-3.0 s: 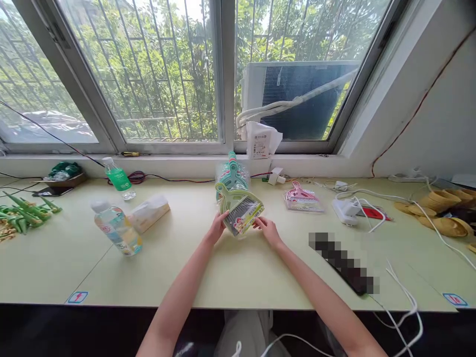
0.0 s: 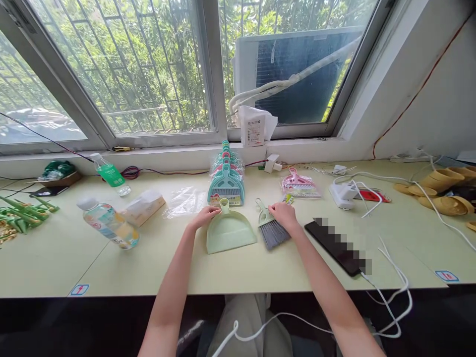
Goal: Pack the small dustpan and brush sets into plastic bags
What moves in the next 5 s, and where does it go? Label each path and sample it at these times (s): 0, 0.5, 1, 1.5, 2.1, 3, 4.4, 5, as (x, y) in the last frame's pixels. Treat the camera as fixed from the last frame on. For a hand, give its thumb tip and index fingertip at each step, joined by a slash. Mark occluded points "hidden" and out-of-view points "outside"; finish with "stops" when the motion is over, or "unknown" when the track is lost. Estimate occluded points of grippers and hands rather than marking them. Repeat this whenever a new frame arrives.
light green dustpan: hidden (226, 224) (249, 234) (249, 240) (248, 225) (242, 206) (241, 202) (246, 201)
light green brush with grey bristles: (271, 227) (271, 224) (249, 231) (248, 237) (248, 222) (240, 207) (241, 203) (246, 202)
colourful paper label: (288, 200) (288, 200) (288, 200) (288, 200) (288, 200) (257, 201) (245, 208) (249, 206)
right hand: (270, 206)/(272, 214) (268, 208)/(269, 207) (252, 209)/(255, 210) (247, 220)/(246, 216) (263, 201)/(259, 201) (242, 211)/(240, 200) (252, 206)/(252, 202) (254, 206)/(256, 203)

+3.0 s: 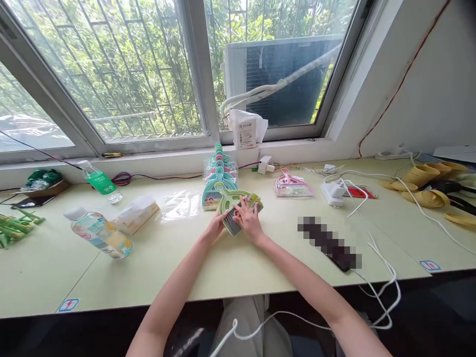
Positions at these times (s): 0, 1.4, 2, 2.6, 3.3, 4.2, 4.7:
light green dustpan: (237, 208) (236, 205) (240, 203) (233, 209) (235, 208) (239, 201) (242, 200)
light green brush with grey bristles: (234, 209) (236, 205) (240, 204) (234, 210) (235, 209) (239, 202) (242, 200)
colourful paper label: (249, 203) (238, 211) (242, 209) (240, 215) (237, 216) (242, 209) (243, 206)
clear plastic bag: (181, 205) (181, 205) (175, 206) (192, 190) (219, 195) (235, 197) (242, 199)
left hand: (229, 211)/(228, 201) (231, 217)/(227, 201) (188, 206)/(185, 202) (192, 200)/(193, 197) (221, 210)/(222, 203) (232, 211)/(234, 204) (238, 213)/(236, 204)
right hand: (236, 214)/(234, 202) (246, 208)/(247, 204) (248, 208)/(250, 205) (245, 211)/(245, 207) (242, 213)/(244, 209) (247, 209)/(249, 206) (249, 207)/(252, 204)

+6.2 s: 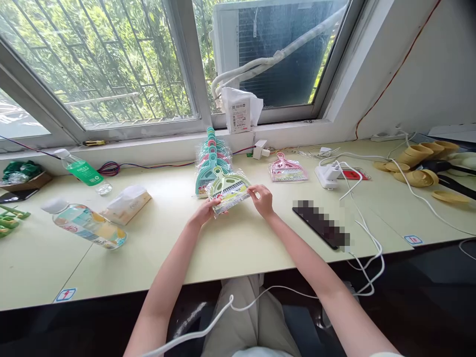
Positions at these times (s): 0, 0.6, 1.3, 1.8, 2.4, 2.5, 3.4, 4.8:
light green dustpan: (228, 189) (231, 189) (231, 183) (239, 180) (282, 171) (288, 170) stops
light green brush with grey bristles: (228, 189) (231, 189) (231, 183) (239, 180) (282, 171) (288, 170) stops
colourful paper label: (231, 199) (232, 197) (231, 192) (239, 187) (282, 177) (289, 176) stops
clear plastic bag: (228, 190) (231, 190) (231, 184) (239, 181) (282, 171) (288, 170) stops
teal dustpan: (207, 179) (207, 179) (203, 191) (207, 192) (213, 197) (212, 196) (217, 182) (224, 196)
teal brush with blue bristles: (208, 178) (208, 178) (205, 188) (205, 191) (206, 195) (204, 195) (210, 182) (225, 195)
colourful paper label: hidden hidden hidden (222, 205) (214, 206) (214, 206) (225, 192) (233, 202)
clear plastic bag: (206, 180) (206, 180) (202, 192) (208, 193) (214, 197) (213, 196) (218, 182) (221, 196)
left hand: (221, 201)/(223, 195) (224, 200)/(224, 192) (218, 192)/(215, 188) (213, 193)/(213, 187) (201, 196)/(198, 200) (202, 197)/(199, 199) (213, 198)/(210, 185) (194, 185)/(199, 184)
right hand: (249, 190)/(247, 192) (246, 190)/(250, 180) stops

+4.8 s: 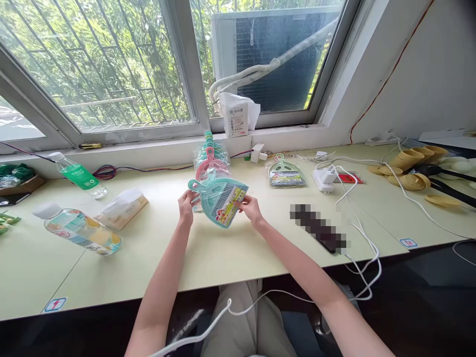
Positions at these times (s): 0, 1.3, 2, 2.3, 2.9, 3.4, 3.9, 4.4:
teal dustpan: (222, 200) (235, 190) (220, 195) (227, 201) (232, 215) (202, 196) (208, 202) (214, 196)
teal brush with blue bristles: (222, 200) (235, 190) (219, 195) (226, 202) (236, 211) (257, 203) (250, 209) (253, 208)
colourful paper label: (231, 206) (243, 196) (257, 196) (244, 194) stops
clear plastic bag: (219, 200) (150, 195) (159, 204) stops
left hand: (191, 189)/(197, 188) (172, 188)/(173, 183) (201, 192)/(204, 185) (215, 196)/(218, 190) (225, 200)/(231, 194) (183, 188)/(190, 188) (192, 198)/(193, 197) (196, 190)/(198, 185)
right hand: (232, 203)/(234, 200) (245, 194)/(246, 193) (265, 188)/(266, 182) (245, 196)/(242, 191) (241, 195)/(241, 203) (260, 186)/(260, 197) (257, 199)/(256, 197) (254, 188)/(253, 188)

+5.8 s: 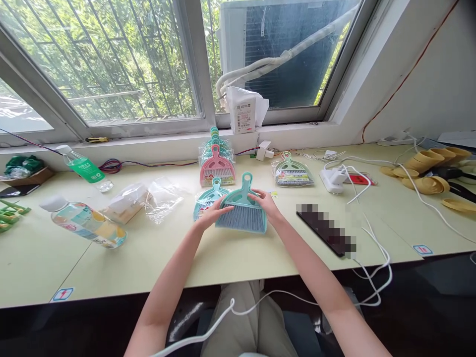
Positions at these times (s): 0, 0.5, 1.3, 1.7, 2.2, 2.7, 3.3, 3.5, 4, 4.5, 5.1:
teal dustpan: (242, 212) (222, 187) (221, 187) (233, 191) (232, 190) (233, 190) (237, 192) (237, 192) (243, 189) (238, 200) (237, 195)
teal brush with blue bristles: (242, 210) (222, 187) (221, 187) (230, 189) (230, 189) (233, 190) (236, 192) (236, 192) (242, 189) (237, 201) (237, 195)
colourful paper label: (273, 195) (253, 198) (264, 184) (238, 195) (241, 193) (243, 193) (242, 197) (242, 198) (246, 194) (243, 204) (240, 201)
clear plastic bag: (163, 201) (163, 201) (163, 201) (163, 201) (163, 201) (163, 201) (165, 202) (166, 201) (198, 196) (201, 192) (219, 189)
left hand: (233, 207)/(237, 194) (208, 188)/(211, 185) (217, 194)/(213, 186) (227, 197)/(225, 189) (231, 203)/(224, 191) (228, 203)/(223, 189) (182, 200)/(177, 195) (175, 201)/(180, 198) (199, 201)/(210, 199) (199, 196)/(203, 191) (217, 195)/(217, 192)
right hand: (249, 192)/(246, 189) (251, 200)/(251, 196) (265, 187)/(265, 178) (232, 204)/(237, 188) (234, 201)/(243, 186) (244, 195)/(242, 192) (246, 197)/(246, 195) (246, 197)/(247, 195) (251, 194)/(251, 192) (248, 200)/(248, 196) (245, 198)/(246, 197)

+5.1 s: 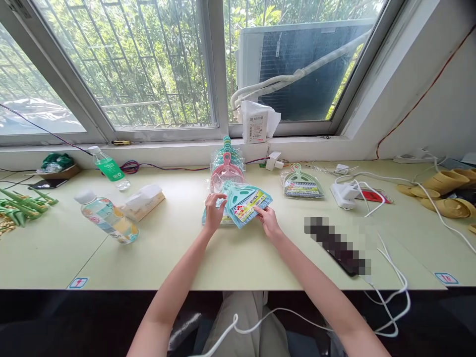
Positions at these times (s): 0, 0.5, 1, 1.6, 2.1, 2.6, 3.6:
clear plastic bag: (229, 194) (236, 189) (247, 189) (250, 193) (254, 195) (251, 194) (248, 194)
left hand: (227, 201)/(227, 197) (228, 200)/(230, 191) (241, 208)/(236, 196) (239, 206)/(231, 192) (243, 208)/(234, 193) (240, 204)/(234, 194) (240, 205)/(237, 198)
right hand: (254, 206)/(254, 204) (253, 205)/(252, 203) (256, 204)/(257, 202) (264, 200)/(261, 201) (268, 197)/(262, 200) (257, 204)/(260, 201) (256, 203)/(257, 201)

